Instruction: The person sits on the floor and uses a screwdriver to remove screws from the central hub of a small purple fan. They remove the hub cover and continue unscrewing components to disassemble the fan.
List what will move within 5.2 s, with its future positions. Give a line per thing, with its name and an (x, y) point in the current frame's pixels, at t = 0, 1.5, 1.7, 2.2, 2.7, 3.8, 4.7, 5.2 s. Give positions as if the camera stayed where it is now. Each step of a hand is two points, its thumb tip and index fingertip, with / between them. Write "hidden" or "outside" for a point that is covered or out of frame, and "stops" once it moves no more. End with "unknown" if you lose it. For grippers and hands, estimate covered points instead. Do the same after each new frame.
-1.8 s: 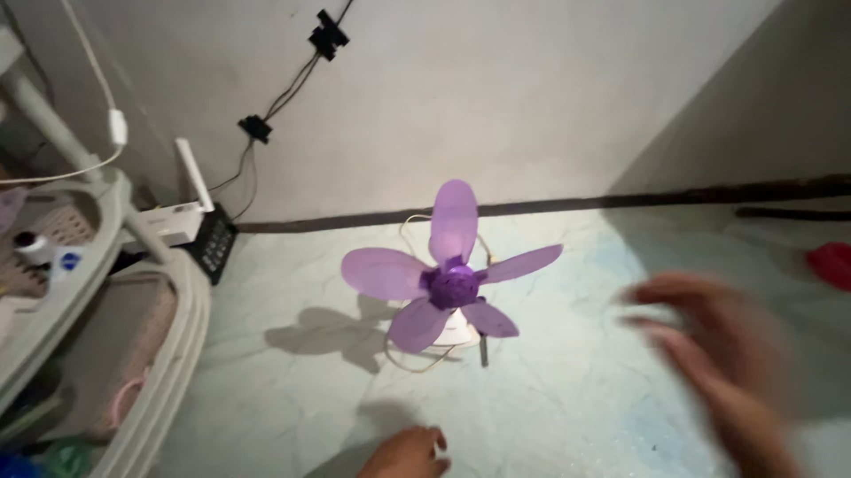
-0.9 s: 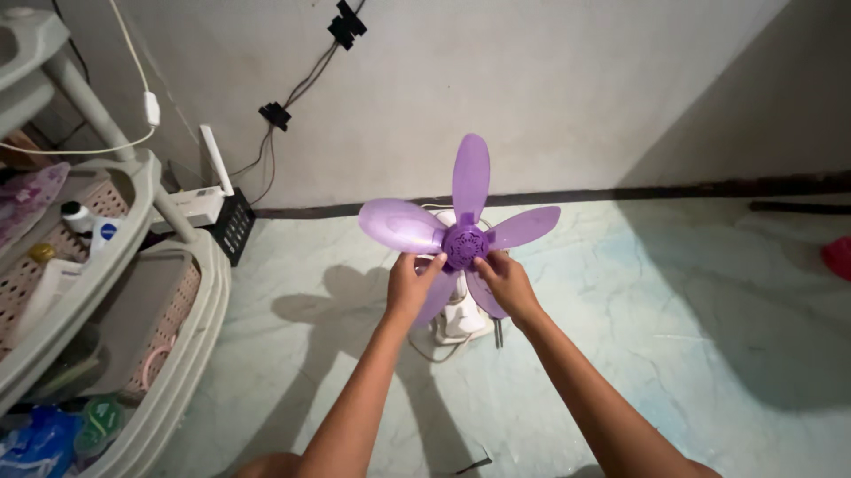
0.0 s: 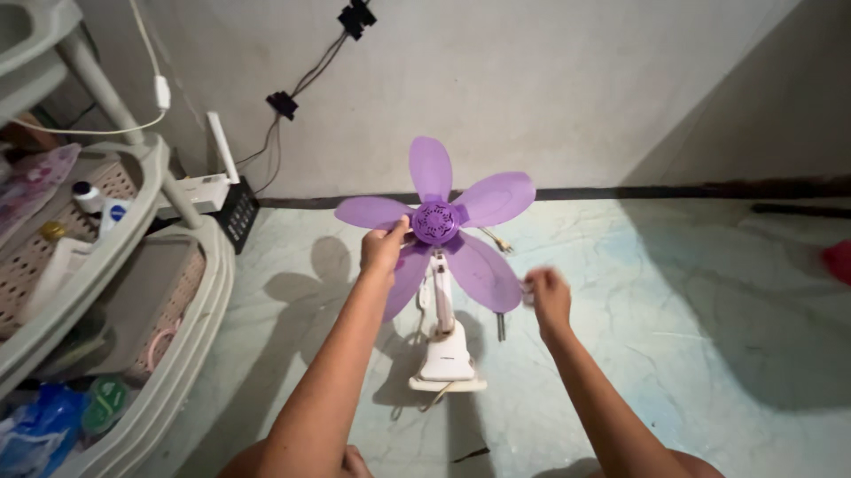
purple and white clip fan: (436, 228) (444, 221) (436, 203) (447, 215) (436, 226) (452, 247) (421, 261) (415, 268)
black-handled screwdriver: (501, 323) (501, 323) (503, 280) (557, 250) (549, 286) (454, 321) stops
left hand: (407, 217)/(411, 231) (427, 229)/(429, 234) (419, 219)/(423, 222) (425, 224)/(425, 224) (414, 230)/(415, 227) (427, 222)/(422, 232) (366, 297)/(362, 305) (435, 260)/(436, 253)
right hand: (533, 267)/(525, 273) (522, 322)/(493, 298) (509, 313)/(497, 300) (564, 240)/(548, 241) (543, 259)/(534, 264) (465, 274)/(460, 276) (439, 285)/(445, 303) (438, 296)/(446, 312)

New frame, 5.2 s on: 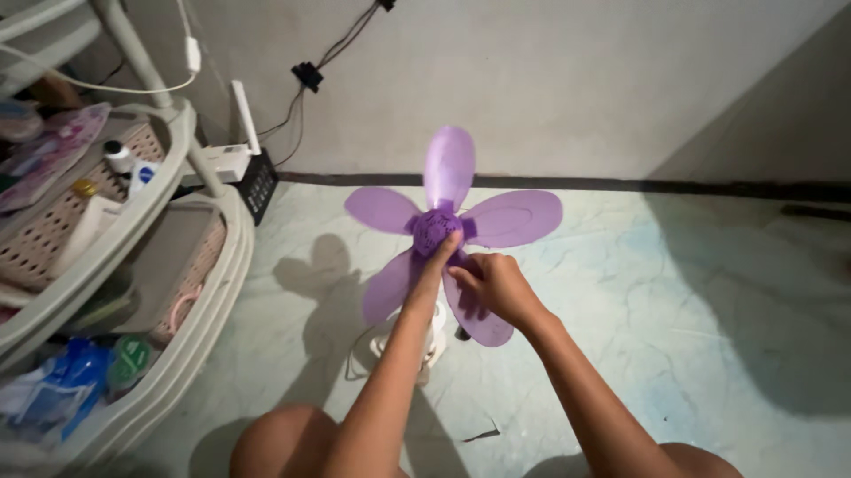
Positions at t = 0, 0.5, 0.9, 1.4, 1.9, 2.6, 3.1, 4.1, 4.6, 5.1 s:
purple and white clip fan: (437, 238) (435, 232) (434, 247) (437, 243) (442, 243) (452, 249) (445, 244) (482, 274) (484, 283) (485, 286)
left hand: (454, 232)/(453, 225) (449, 228)/(427, 217) (448, 240)/(429, 233) (452, 246)/(430, 227) (453, 246)/(440, 219) (434, 243)/(408, 266) (423, 224)/(417, 260) (464, 258)/(454, 288) (470, 295)/(467, 311) (467, 297)/(466, 318)
right hand: (455, 268)/(462, 285) (444, 265)/(450, 284) (436, 283)/(433, 293) (440, 277)/(440, 288) (476, 251)/(490, 247) (466, 276)/(461, 283) (473, 290)/(472, 307) (480, 312)/(470, 244) (483, 290)/(480, 264) (477, 293)/(484, 265)

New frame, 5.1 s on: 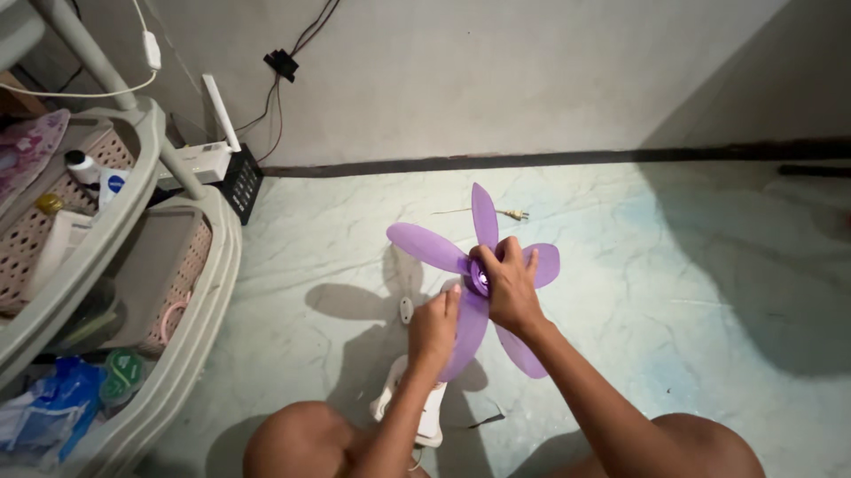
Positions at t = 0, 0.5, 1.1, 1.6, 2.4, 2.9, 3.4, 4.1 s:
purple and white clip fan: (476, 278) (466, 291) (472, 294) (475, 298) (470, 298) (466, 301) (466, 297) (463, 284)
left hand: (459, 290)/(459, 311) (447, 294)/(444, 313) (454, 314)/(440, 319) (458, 295)/(449, 311) (460, 289)/(449, 300) (454, 292)/(443, 303) (454, 288)/(444, 298) (449, 281)/(441, 288)
right hand: (469, 286)/(474, 257) (461, 297)/(464, 267) (467, 307)/(463, 275) (504, 317)/(464, 268) (466, 322)/(472, 250) (464, 315)/(458, 245) (459, 305)/(462, 249) (457, 305)/(466, 254)

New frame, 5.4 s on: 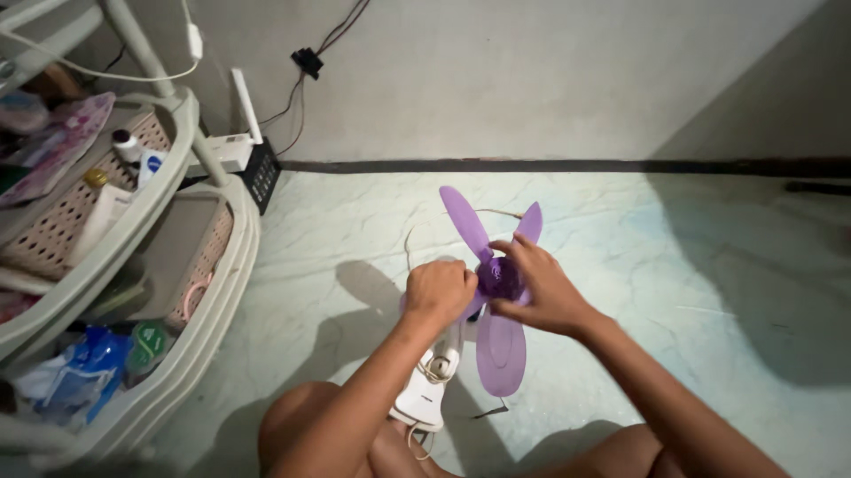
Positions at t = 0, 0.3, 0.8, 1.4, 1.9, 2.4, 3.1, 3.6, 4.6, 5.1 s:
purple and white clip fan: (488, 280) (489, 279) (491, 284) (482, 272) (492, 251) (534, 249) (551, 258) (537, 272) (537, 288) (537, 288)
left hand: (468, 270)/(458, 279) (469, 266)/(456, 277) (478, 275)/(466, 288) (470, 271)/(460, 275) (466, 224)/(458, 229) (445, 325)/(430, 308) (406, 282)/(394, 281) (410, 298)/(394, 282) (459, 229)/(480, 206) (492, 215)/(521, 206)
right hand: (495, 309)/(493, 244) (491, 313)/(483, 251) (487, 297)/(485, 234) (478, 299)/(478, 233) (494, 259)/(496, 195) (549, 255)/(579, 208) (543, 266)/(549, 243) (575, 266)/(543, 281) (541, 240)/(513, 241) (515, 262)/(527, 238)

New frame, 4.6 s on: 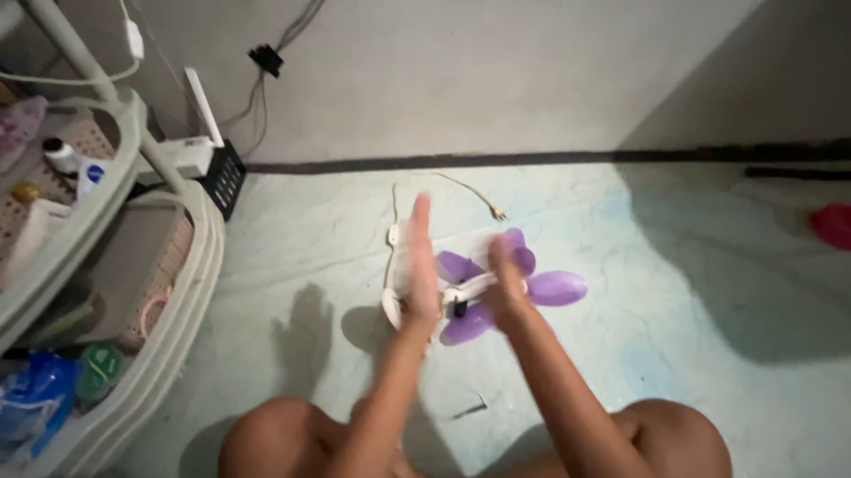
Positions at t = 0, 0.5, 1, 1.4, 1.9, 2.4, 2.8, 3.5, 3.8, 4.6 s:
purple and white clip fan: (505, 283) (505, 283) (508, 277) (510, 278) (515, 274) (522, 293) (511, 290) (508, 284) (498, 287) (499, 287)
black-handled screwdriver: (461, 304) (461, 304) (468, 303) (472, 303) (476, 303) (604, 287) (567, 279) (512, 280) (490, 288) (507, 285)
left hand: (420, 232)/(440, 206) (453, 215)/(483, 203) (468, 283)/(461, 263) (482, 285)/(475, 274) (481, 278)/(474, 262) (492, 288)/(486, 279) (480, 296)/(473, 288) (474, 294)/(467, 288) (472, 299)/(463, 291) (473, 302)/(465, 290)
right hand: (505, 236)/(478, 238) (480, 260)/(491, 234) (476, 289)/(472, 287) (457, 302)/(473, 292) (465, 320)/(479, 312) (649, 318)/(641, 305) (575, 313)/(582, 292) (522, 307)/(519, 289) (509, 305)/(500, 287) (515, 276)/(534, 299)

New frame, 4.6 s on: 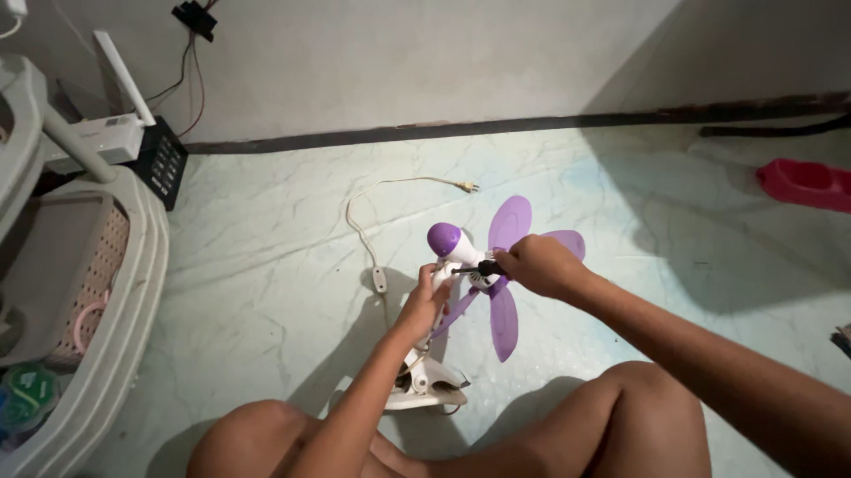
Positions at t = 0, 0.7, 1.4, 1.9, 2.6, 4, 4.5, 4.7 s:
purple and white clip fan: (476, 266) (476, 260) (476, 264) (477, 265) (473, 265) (467, 249) (470, 237) (467, 242)
black-handled screwdriver: (491, 268) (481, 276) (487, 270) (485, 273) (485, 269) (473, 229) (477, 215) (474, 220)
left hand: (450, 283)/(441, 271) (446, 282)/(434, 268) (452, 280)/(441, 270) (453, 277)/(450, 274) (452, 276)/(447, 267) (442, 252)/(441, 245) (442, 243)/(442, 234) (442, 243)/(441, 234)
right hand: (494, 254)/(513, 276) (484, 278)/(512, 291) (499, 272)/(513, 275) (496, 273)/(486, 257) (490, 277)/(495, 261) (479, 223)/(489, 211) (487, 224)/(488, 203) (472, 217)/(487, 202)

